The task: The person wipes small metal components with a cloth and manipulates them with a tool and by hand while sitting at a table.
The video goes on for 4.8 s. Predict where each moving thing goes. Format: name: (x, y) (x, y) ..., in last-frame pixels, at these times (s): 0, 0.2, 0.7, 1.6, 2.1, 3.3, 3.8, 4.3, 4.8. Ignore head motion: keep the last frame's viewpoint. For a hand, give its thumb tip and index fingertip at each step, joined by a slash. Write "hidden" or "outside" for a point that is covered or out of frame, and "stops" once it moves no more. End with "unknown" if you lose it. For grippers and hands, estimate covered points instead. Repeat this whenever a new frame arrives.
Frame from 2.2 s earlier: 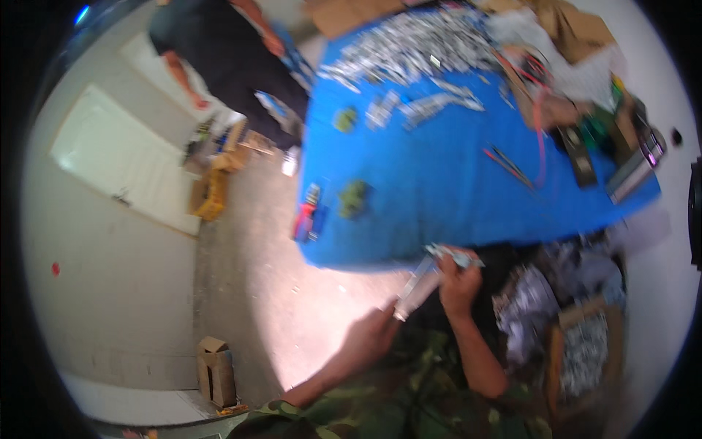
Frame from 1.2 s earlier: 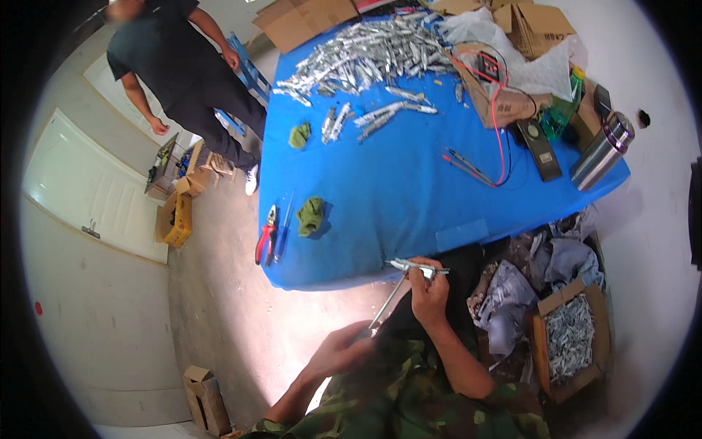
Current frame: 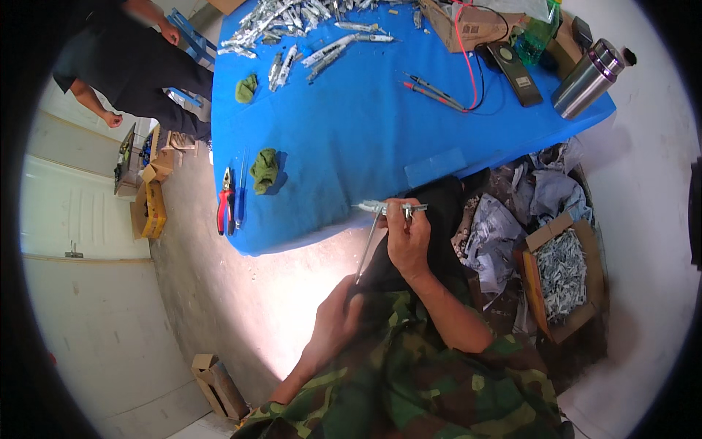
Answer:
teal-handled screwdriver: (361, 263) (366, 259) (365, 261) (372, 256) (313, 233) (292, 169) stops
silver cylindrical component: (395, 209) (398, 207) (397, 206) (396, 204) (395, 214) (381, 228) stops
thin metal bracket strip: (382, 205) (385, 205) (384, 202) (385, 200) (386, 216) stops
left hand: (358, 297)/(354, 277) (364, 294)/(361, 274) (363, 295)/(361, 277) (373, 287)/(369, 269) (325, 262)/(313, 242) (375, 241)/(369, 229) (378, 245)/(378, 235) stops
right hand: (391, 205)/(388, 207) (394, 202)/(389, 207) (395, 199)/(389, 205) (399, 197)/(393, 204) (391, 209)/(391, 212) (376, 220)/(377, 230) (380, 216)/(387, 230) (378, 219)/(382, 228) (383, 214)/(387, 228)

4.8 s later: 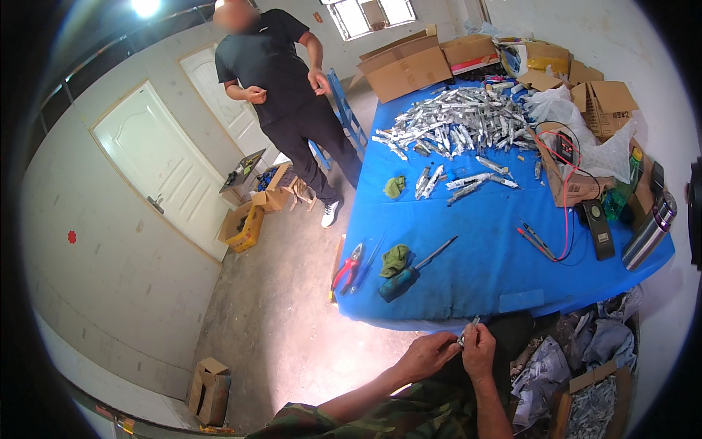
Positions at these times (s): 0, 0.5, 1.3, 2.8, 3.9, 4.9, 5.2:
silver cylindrical component: (466, 335) (466, 336) (464, 336) (451, 351) (463, 339) stops
thin metal bracket strip: (469, 328) (470, 330) (467, 330) (445, 340) (458, 335) stops
left hand: (456, 348)/(457, 338) (454, 344)/(457, 336) (456, 346)/(457, 336) (443, 333)/(451, 334) (447, 349)/(450, 338) stops
right hand: (469, 325)/(467, 337) (470, 325)/(466, 336) (468, 331)/(465, 336) (448, 348)/(448, 346) (456, 341)/(460, 339) (462, 335)/(465, 341) (460, 337)/(464, 345)

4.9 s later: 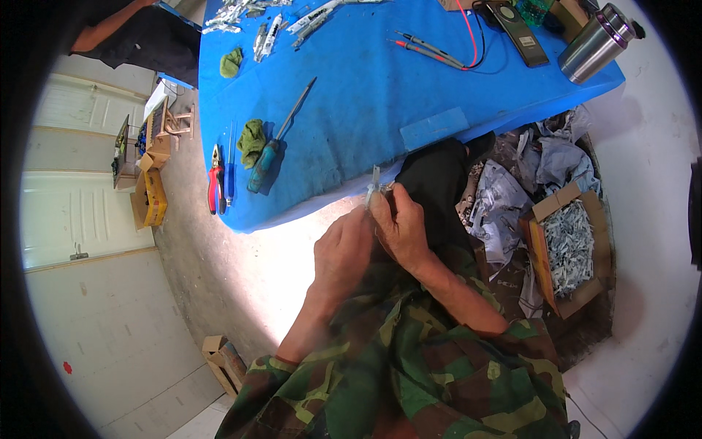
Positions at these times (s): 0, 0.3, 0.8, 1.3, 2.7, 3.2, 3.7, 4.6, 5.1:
silver cylindrical component: (378, 201) (379, 203) (383, 212) (383, 211) (383, 213) (395, 209) (389, 205) (449, 187) (421, 197)
thin metal bracket strip: (373, 194) (374, 197) (376, 203) (376, 202) (343, 196) (325, 189) (296, 191) hidden hidden
left hand: (363, 222)/(362, 208) (363, 223)/(364, 209) (357, 222)/(360, 214) (361, 221)/(363, 209) (342, 210)/(342, 200) (324, 204)/(324, 191) (293, 184)/(292, 173) (364, 214)/(359, 203) (397, 232)/(394, 231)
right hand: (371, 199)/(381, 204) (370, 202)/(383, 208) (376, 212)/(385, 215) (382, 211)/(384, 212) (394, 204)/(377, 192) (405, 192)/(390, 186) (397, 189)/(386, 185) (461, 170)/(448, 166) (427, 191)/(419, 174)

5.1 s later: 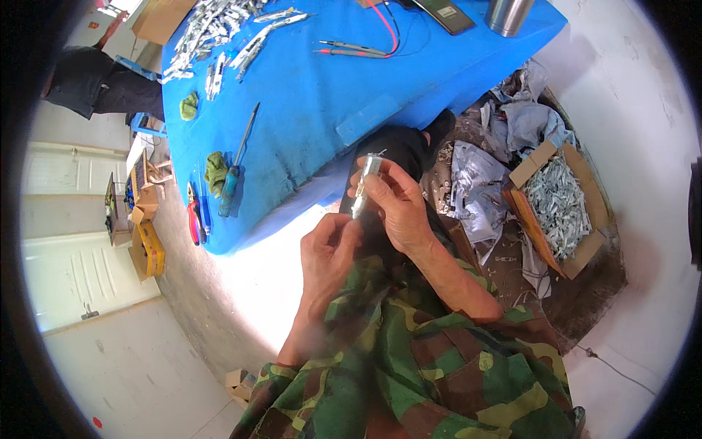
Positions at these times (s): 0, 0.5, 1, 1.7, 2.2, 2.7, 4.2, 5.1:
silver cylindrical component: (365, 185) (345, 185) (337, 206) (335, 222) (332, 219) (337, 229) stops
left hand: (355, 224)/(354, 225) (325, 223)/(324, 217) (325, 215)/(316, 197) (312, 210)/(320, 215) (309, 227)/(303, 210) (315, 234)/(314, 227) (320, 239)/(319, 233) (318, 241)/(316, 239)
right hand: (368, 178)/(360, 164) (341, 202)/(339, 179) (333, 218)/(330, 197) (335, 228)/(327, 212) (332, 230)/(327, 213) (334, 240)/(326, 224) stops

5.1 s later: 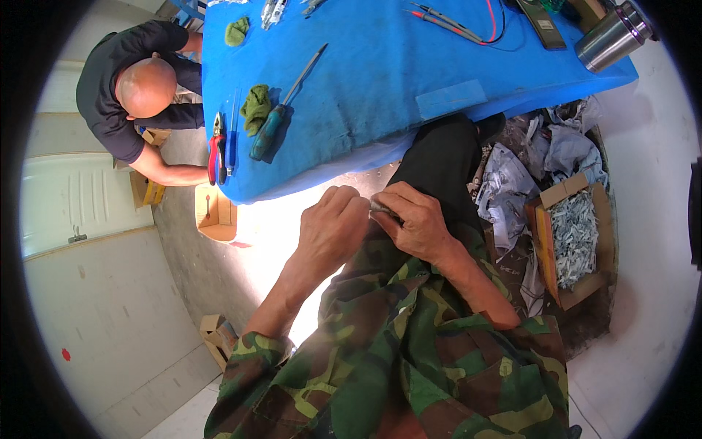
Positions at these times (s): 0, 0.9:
left hand: (359, 212)/(360, 209) (324, 202)/(323, 205)

